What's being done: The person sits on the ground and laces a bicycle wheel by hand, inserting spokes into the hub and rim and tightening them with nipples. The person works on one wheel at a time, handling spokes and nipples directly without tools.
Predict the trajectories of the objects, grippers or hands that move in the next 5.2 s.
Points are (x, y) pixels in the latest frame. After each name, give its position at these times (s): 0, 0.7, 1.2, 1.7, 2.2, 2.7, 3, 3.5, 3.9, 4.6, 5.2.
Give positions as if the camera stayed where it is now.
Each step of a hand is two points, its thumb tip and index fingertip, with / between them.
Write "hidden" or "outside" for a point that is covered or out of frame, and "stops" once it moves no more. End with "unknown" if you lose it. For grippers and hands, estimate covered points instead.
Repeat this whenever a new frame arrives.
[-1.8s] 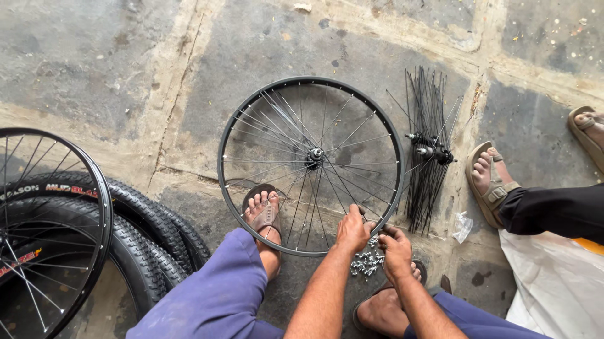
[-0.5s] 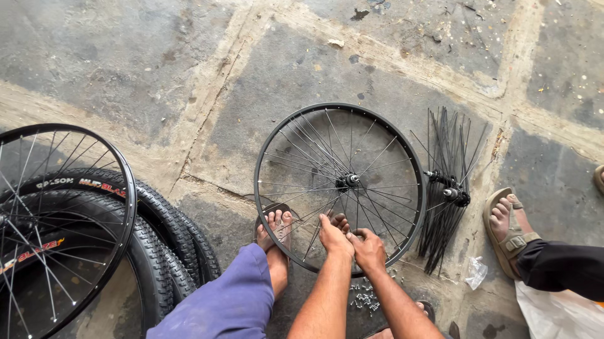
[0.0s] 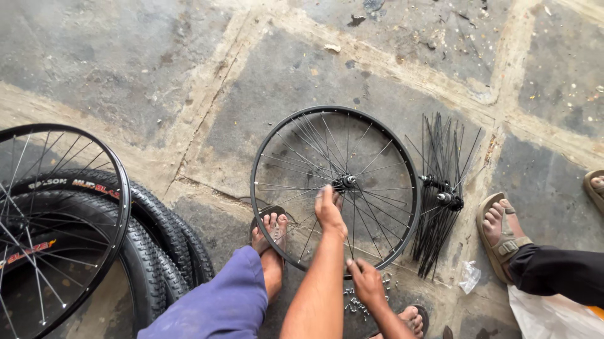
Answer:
left hand: (323, 172)/(327, 171) (324, 169)/(312, 162) (330, 202)/(328, 213) (377, 247)/(364, 234) (382, 249)/(371, 244) (397, 249)/(384, 241) (397, 250)/(382, 241) (395, 252)/(380, 246) stops
right hand: (346, 254)/(348, 264) (349, 265)/(352, 275) (343, 262)/(342, 259) (380, 323)/(371, 315) (368, 307)/(361, 299) (400, 287)/(398, 277) (409, 277)/(407, 269) (395, 269)/(397, 264) (386, 267)/(387, 263) stops

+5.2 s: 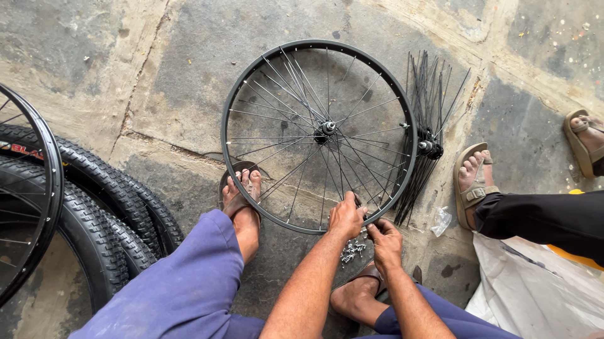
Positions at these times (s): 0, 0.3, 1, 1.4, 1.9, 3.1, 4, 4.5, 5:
left hand: (370, 202)/(359, 194) (371, 201)/(360, 195) (375, 207)/(358, 189) (373, 206)/(356, 189) (376, 205)/(360, 186) (374, 204)/(372, 197) (366, 216)/(363, 215) stops
right hand: (365, 215)/(364, 211) (363, 216)/(362, 212) (361, 216)/(361, 205) (360, 218)/(361, 206) (359, 217)/(361, 205) (373, 203)/(366, 207) stops

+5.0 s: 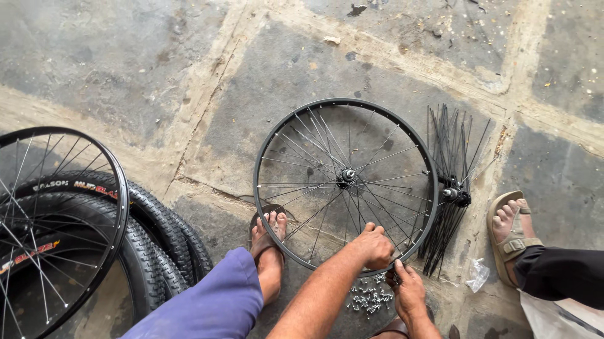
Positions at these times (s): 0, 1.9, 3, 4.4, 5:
partly laced black bicycle wheel: (345, 186) (329, 245) (332, 208) stops
left hand: (392, 260)/(390, 260) (393, 285)/(375, 265) (408, 273)/(387, 253) (402, 267)/(386, 254) (400, 271)/(382, 258)

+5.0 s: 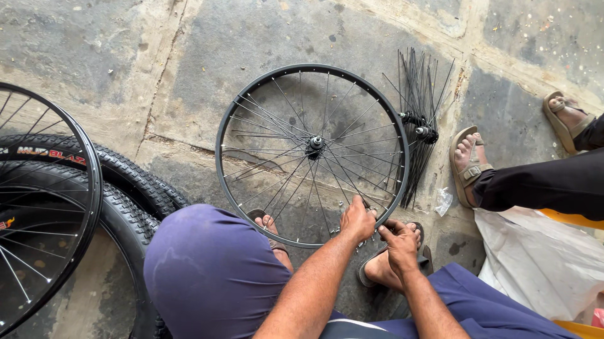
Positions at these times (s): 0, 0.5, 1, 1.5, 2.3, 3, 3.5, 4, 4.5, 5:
left hand: (382, 203)/(364, 196) (383, 203)/(367, 196) (389, 203)/(371, 189) (393, 197)/(370, 177) (392, 200)/(370, 183) (389, 202)/(370, 184) (386, 200)/(365, 183) (310, 155)/(302, 145) (304, 145)/(301, 143) (299, 149)/(296, 149)
right hand: (373, 217)/(375, 209) (372, 215)/(375, 207) (367, 215)/(370, 204) (364, 207)/(367, 196) (363, 211)/(367, 200) (372, 207)/(371, 198) (374, 199)/(370, 196) (376, 190)/(373, 190) (369, 187)/(377, 180) (365, 195)/(377, 188)

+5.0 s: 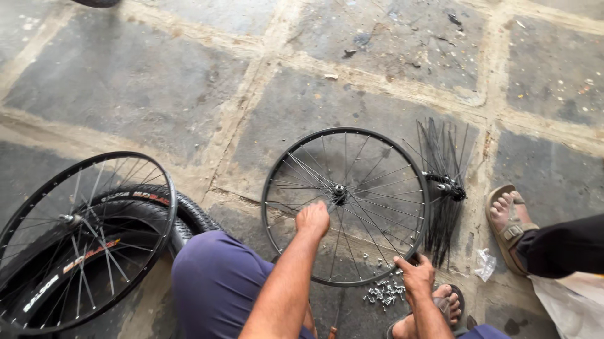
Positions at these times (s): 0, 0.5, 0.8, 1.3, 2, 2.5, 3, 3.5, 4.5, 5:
partly laced black bicycle wheel: (344, 203) (343, 204) (341, 204) (328, 209) (325, 204) stops
left hand: (324, 203)/(324, 204) (334, 224)/(330, 221) (374, 247)/(357, 236) (392, 248)/(383, 246) (391, 235)/(378, 233) (391, 238)/(381, 237) (390, 239)/(380, 238) (390, 257)/(383, 252) (395, 255)/(397, 236) (392, 257)/(393, 245)
right hand: (392, 250)/(407, 245) (389, 249)/(399, 243) (389, 250)/(399, 243) (401, 240)/(406, 233) (414, 262)/(412, 255) (406, 262)/(405, 255) (395, 260)/(397, 253) (392, 258)/(393, 249) (379, 256)/(381, 251) (378, 260)/(379, 254)

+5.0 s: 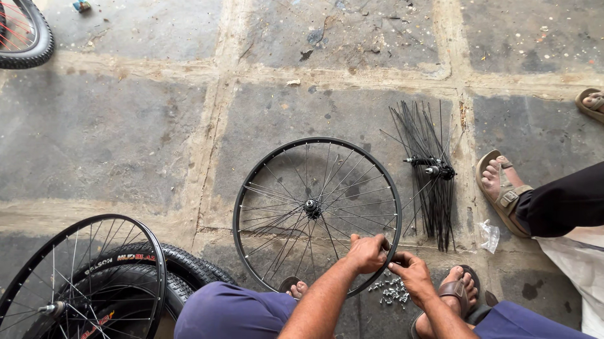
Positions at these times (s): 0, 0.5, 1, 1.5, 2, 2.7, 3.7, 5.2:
partly laced black bicycle wheel: (316, 217) (317, 218) (317, 217) (317, 218) (316, 218) (316, 218) (329, 206) (331, 218)
left hand: (395, 255)/(393, 242) (401, 259)/(396, 244) (399, 261)/(395, 245) (393, 261)/(393, 251) (392, 260)/(394, 251) (340, 235)/(313, 227) (401, 236)/(397, 232) (405, 254)/(397, 250)
right hand: (383, 259)/(382, 252) (382, 264)/(382, 257) (382, 266)/(382, 259) (384, 270)/(383, 260) (391, 263)/(384, 257) (386, 261)/(380, 255) (420, 243)/(416, 242) (410, 271)/(419, 270)

